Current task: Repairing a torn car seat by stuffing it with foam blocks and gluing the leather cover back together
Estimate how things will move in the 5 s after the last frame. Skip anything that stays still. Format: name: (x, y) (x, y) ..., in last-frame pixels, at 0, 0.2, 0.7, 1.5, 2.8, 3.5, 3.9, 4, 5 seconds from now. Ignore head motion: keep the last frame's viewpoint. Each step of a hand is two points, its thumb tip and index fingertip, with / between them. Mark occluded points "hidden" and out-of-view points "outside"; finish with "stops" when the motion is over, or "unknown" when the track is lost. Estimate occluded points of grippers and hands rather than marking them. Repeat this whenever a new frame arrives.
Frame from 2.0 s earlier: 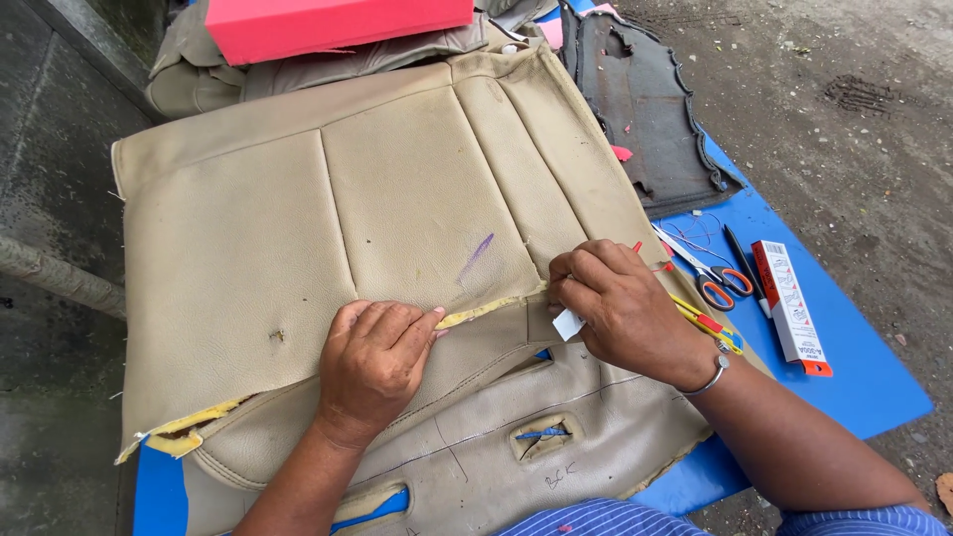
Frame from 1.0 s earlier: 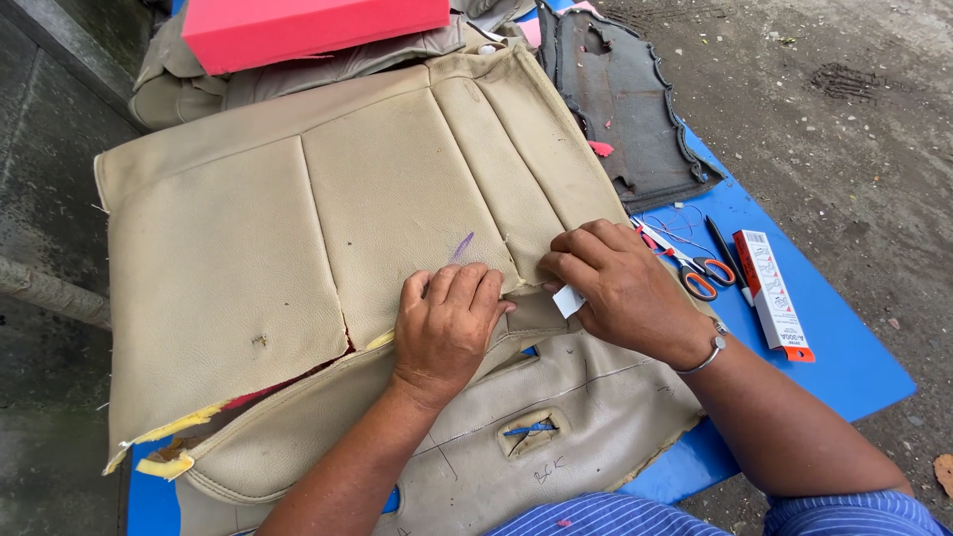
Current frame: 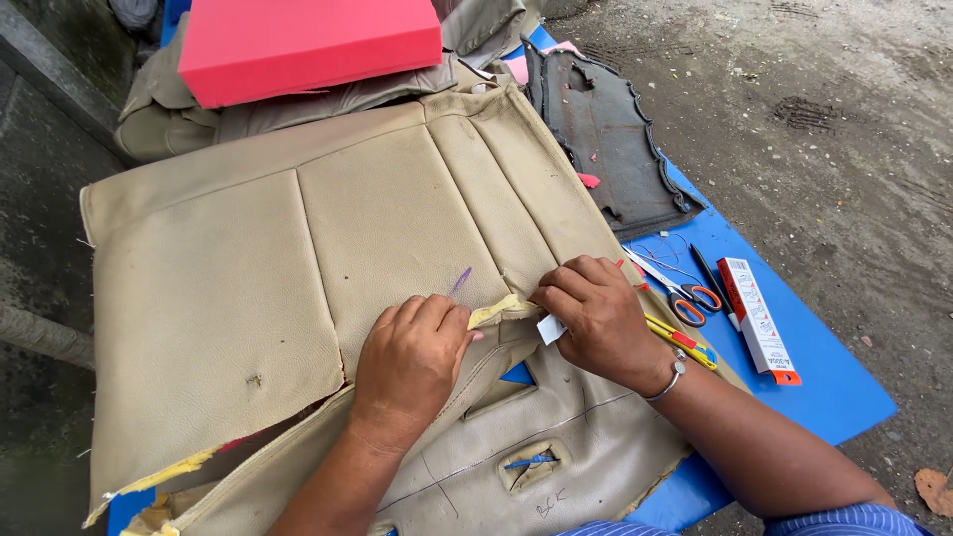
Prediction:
glue tube with red nozzle: (555, 325) (545, 332) (495, 343) (492, 342) (522, 443) (514, 439) stops
yellow utility knife: (679, 339) (679, 339) (679, 339) (679, 339) (679, 339) (637, 321) (624, 296) (550, 294) (438, 372)
left hand: (474, 336)/(462, 317) (474, 324)/(462, 321) (458, 339)/(450, 317) (424, 374)/(407, 336) (391, 356)/(380, 359) (393, 355)/(390, 359) (394, 353)/(392, 365) (396, 354)/(395, 366) (407, 364)/(399, 359)
right hand: (545, 298)/(535, 304) (530, 333)/(512, 296) (501, 320)/(484, 320) (495, 311)/(475, 321) (525, 464)/(528, 437) (654, 340)/(650, 318) (639, 317)/(616, 281) (578, 309)/(552, 284) (429, 354)/(437, 355)

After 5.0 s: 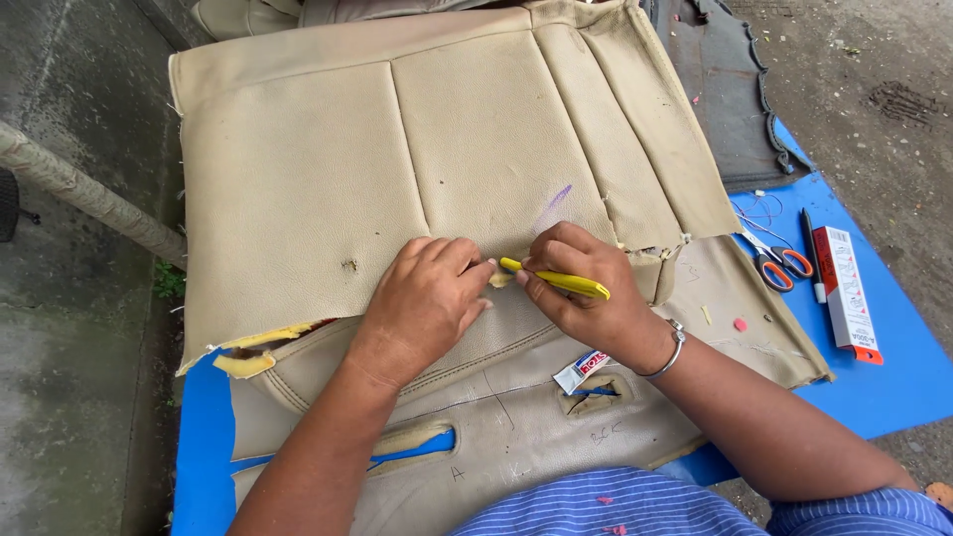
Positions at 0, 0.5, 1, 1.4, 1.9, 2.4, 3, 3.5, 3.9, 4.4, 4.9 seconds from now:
yellow utility knife: (555, 278) (534, 306) (562, 304) (603, 302) (653, 306) (621, 277) (570, 303) (597, 296) (643, 289) (533, 310) (569, 315)
left hand: (492, 278)/(484, 272) (467, 283)/(470, 276) (471, 269)/(462, 279) (471, 264)/(462, 277) (473, 265)/(464, 277) (472, 280)/(465, 278) (449, 281)/(457, 253) (447, 282)/(458, 256) (477, 306)/(492, 274) (448, 261)/(471, 263) (457, 264)/(483, 257)
right hand: (520, 270)/(529, 272) (502, 294)/(512, 289) (527, 285)/(531, 288) (562, 282)/(563, 285) (610, 272)/(615, 280) (579, 264)/(585, 268) (536, 281)/(543, 288) (565, 273)/(573, 276) (582, 265)/(593, 271) (489, 287)/(498, 292) (515, 287)/(524, 296)

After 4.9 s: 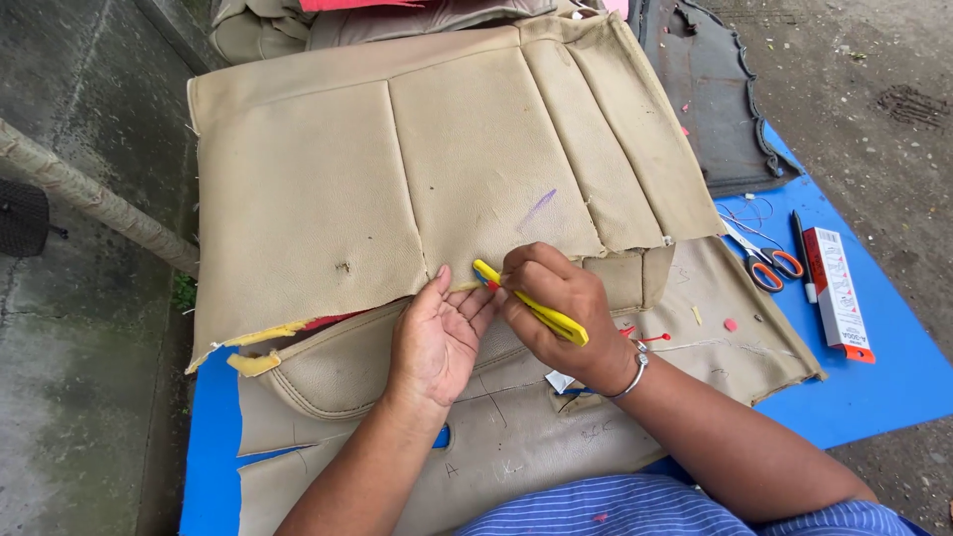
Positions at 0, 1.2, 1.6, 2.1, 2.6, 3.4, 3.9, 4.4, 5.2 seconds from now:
yellow utility knife: (532, 304) (641, 270) (694, 251) (673, 267) (665, 252) (692, 250) (496, 315) (338, 332) (373, 327)
left hand: (448, 268)/(474, 261) (496, 252)/(522, 254) (601, 212)/(622, 233) (591, 223)/(614, 230) (585, 227)/(602, 235) (584, 234)/(610, 242) (292, 322)/(328, 315) (272, 313)/(297, 314) (280, 321)/(305, 322)
right hand: (496, 285)/(505, 294) (604, 253)/(610, 257) (656, 229)/(662, 236) (646, 238)/(653, 249) (631, 242)/(641, 253) (656, 241)/(659, 247) (447, 305)/(441, 301) (310, 330)/(310, 328) (333, 325)/(340, 327)

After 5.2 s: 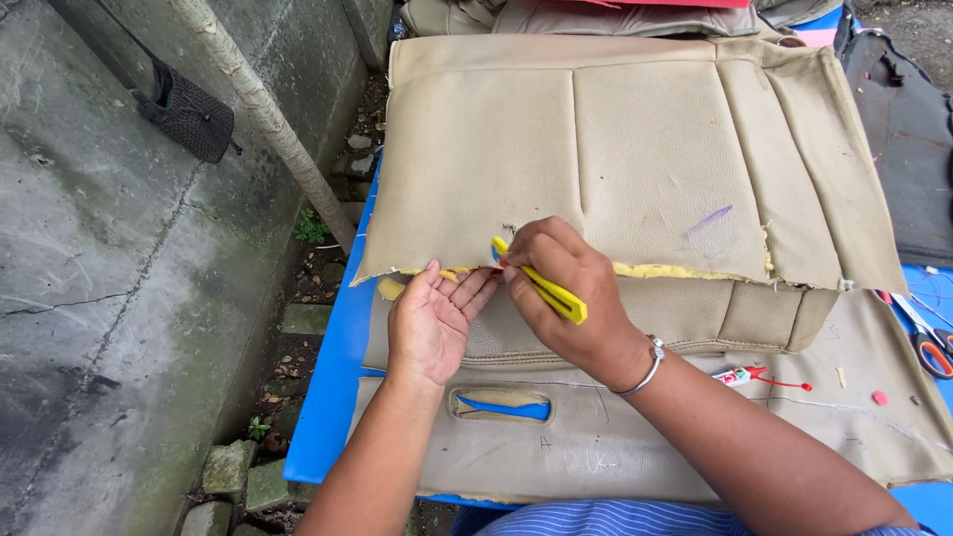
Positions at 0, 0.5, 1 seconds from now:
yellow utility knife: (541, 281) (584, 302) (679, 315)
left hand: (433, 261)/(452, 268) (441, 266)/(457, 276) (462, 336)/(462, 298)
right hand: (507, 269)/(512, 273) (551, 287)/(556, 294) (647, 314)/(618, 272)

